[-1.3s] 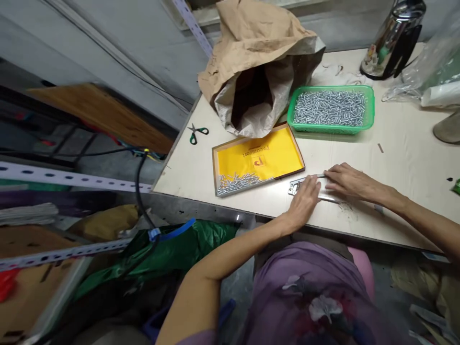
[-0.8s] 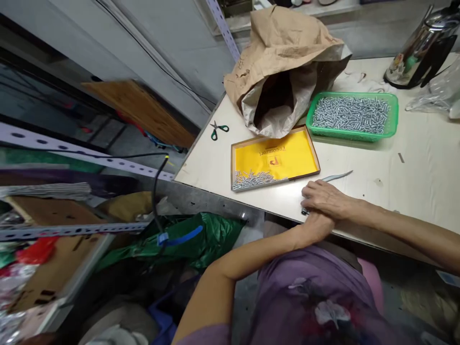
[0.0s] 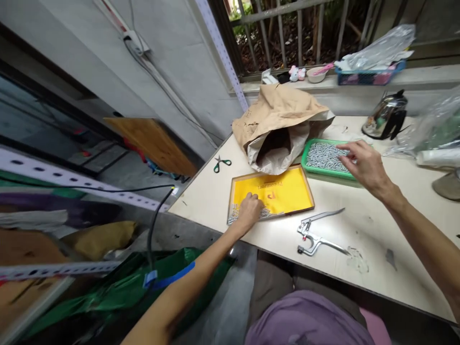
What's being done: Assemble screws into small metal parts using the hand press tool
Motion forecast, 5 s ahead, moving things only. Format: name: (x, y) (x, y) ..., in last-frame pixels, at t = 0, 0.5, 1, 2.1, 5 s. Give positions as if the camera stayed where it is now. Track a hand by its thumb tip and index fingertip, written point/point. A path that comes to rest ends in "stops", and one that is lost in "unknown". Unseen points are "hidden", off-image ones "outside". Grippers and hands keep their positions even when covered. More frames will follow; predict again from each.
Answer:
silver hand press pliers: (316, 238) (320, 236) (316, 234) (320, 235) (302, 239)
left hand: (261, 201)/(260, 208) (263, 203)/(263, 207) (281, 234)/(287, 236) (305, 243)/(301, 248) (339, 261)/(341, 250)
right hand: (339, 153)/(334, 146) (334, 245)/(334, 247) (332, 244)/(332, 248) (335, 245)/(332, 249) (321, 213)/(318, 209)

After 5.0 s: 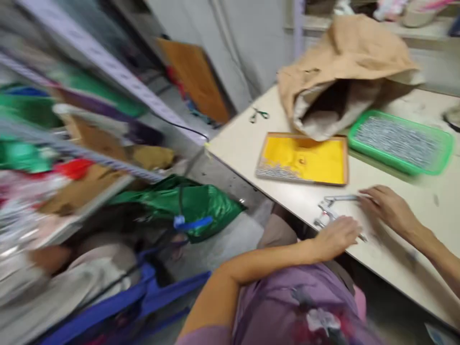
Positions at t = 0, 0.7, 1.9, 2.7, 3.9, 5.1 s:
silver hand press pliers: (335, 211) (336, 213) (340, 214) (340, 216) (355, 222) (335, 209)
small metal screw part: hidden hidden (314, 204) (320, 215) hidden hidden
left hand: (357, 242)/(361, 235) (298, 173)/(299, 174) (310, 206)/(311, 208) (319, 220)/(317, 223) (342, 226)/(354, 209) (355, 250)/(361, 233)
right hand: (356, 195)/(353, 191) (331, 203)/(327, 204) (348, 228)/(347, 230) (345, 230)/(346, 226) (352, 231)/(355, 214) (340, 202)/(336, 204)

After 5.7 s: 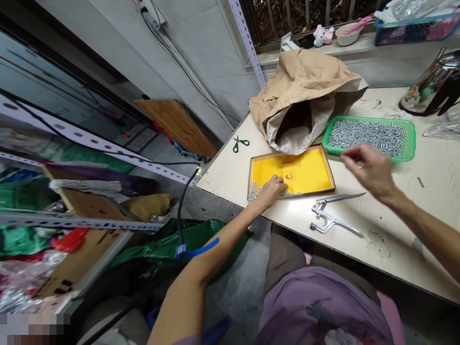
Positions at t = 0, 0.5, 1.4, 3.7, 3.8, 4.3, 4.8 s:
small metal screw part: hidden (279, 183) (316, 219) hidden hidden hidden hidden
left hand: (283, 187)/(284, 191) (277, 183)/(280, 184) (317, 221)/(313, 226) (350, 234)/(352, 228) (357, 239)/(356, 233) (338, 250)/(346, 245) (279, 186)/(280, 188)
right hand: (341, 156)/(337, 156) (338, 188)/(332, 190) (348, 227)/(347, 231) unknown

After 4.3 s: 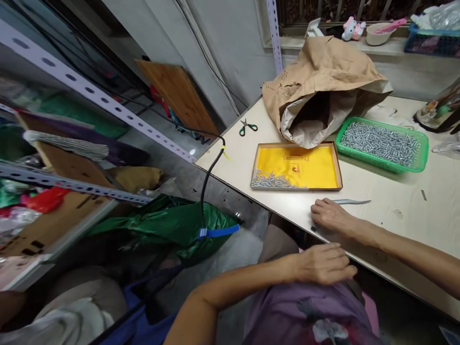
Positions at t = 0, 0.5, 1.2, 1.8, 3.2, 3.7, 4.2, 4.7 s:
silver hand press pliers: (328, 215) (331, 217) (331, 215) (331, 217) (341, 219) (345, 222) (330, 213) (332, 213)
small metal screw part: hidden hidden (305, 189) (318, 222) hidden hidden hidden hidden
left hand: (337, 247)/(346, 244) (285, 178)/(285, 180) (298, 190)/(300, 191) (317, 224)/(316, 227) (334, 227)/(337, 215) (343, 223)/(341, 218) (349, 233)/(355, 222) (356, 259)/(358, 244)
right hand: (313, 219)/(315, 222) (383, 137)/(373, 134) (345, 228)/(343, 232) (346, 228)/(343, 232) (344, 228)/(344, 214) (352, 223)/(352, 222) (357, 213)/(353, 205) (320, 221)/(321, 223)

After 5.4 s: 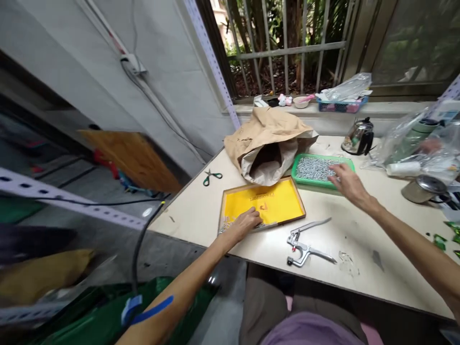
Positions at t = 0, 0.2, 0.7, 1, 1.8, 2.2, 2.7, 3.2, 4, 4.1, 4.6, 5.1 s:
silver hand press pliers: (305, 245) (307, 246) (305, 243) (306, 245) (305, 248) (305, 249) (316, 246) (320, 246) (306, 242) (305, 241) (304, 240) (303, 245)
small metal screw part: hidden hidden (285, 240) (294, 247) (293, 254) (293, 256) hidden hidden hidden hidden hidden hidden
left hand: (260, 222)/(259, 227) (260, 220)/(261, 226) (281, 240)/(283, 239) (293, 249)/(293, 251) (293, 261)/(291, 264) (294, 261)/(293, 266) (313, 258)/(312, 243) (320, 252)/(319, 240) (337, 274)/(334, 255) (339, 276)/(334, 254) (317, 261)/(317, 245) (251, 215)/(250, 219)
right hand: (328, 175)/(325, 170) (322, 221)/(316, 222) (317, 252)/(317, 254) (317, 253)/(318, 256) (316, 260)/(312, 227) (320, 259)/(317, 228) (322, 258)/(320, 239) (326, 251)/(324, 238) (327, 221)/(327, 223) (322, 221)/(321, 222) (288, 247)/(287, 250) (325, 171)/(320, 171)

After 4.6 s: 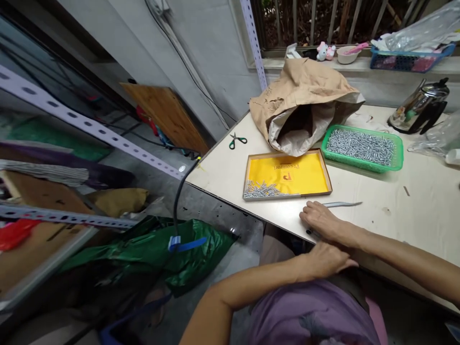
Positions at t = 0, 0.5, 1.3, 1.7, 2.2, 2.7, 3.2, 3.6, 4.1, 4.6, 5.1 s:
silver hand press pliers: (324, 216) (325, 220) (325, 219) (324, 219) (326, 221) (325, 222) (327, 225) (342, 225) (342, 224) (324, 221) (321, 216)
small metal screw part: hidden hidden (270, 180) (311, 220) (311, 226) (311, 229) hidden hidden hidden hidden hidden
left hand: (335, 237)/(337, 223) (273, 184)/(272, 187) (269, 179)/(270, 182) (311, 221)/(308, 224) (312, 230)/(307, 234) (310, 232)/(308, 236) (315, 229)/(312, 228) (333, 232)/(338, 216) (333, 227)/(335, 218) (350, 249)/(348, 241) (289, 206)/(290, 207)
right hand: (306, 219)/(305, 222) (371, 145)/(361, 146) (341, 231)/(338, 233) (341, 232)/(340, 237) (340, 234)/(338, 235) (338, 240)/(335, 204) (340, 235)/(340, 221) (343, 237)/(344, 220) (344, 228)/(345, 219) (343, 206)/(340, 205) (304, 215)/(306, 220)

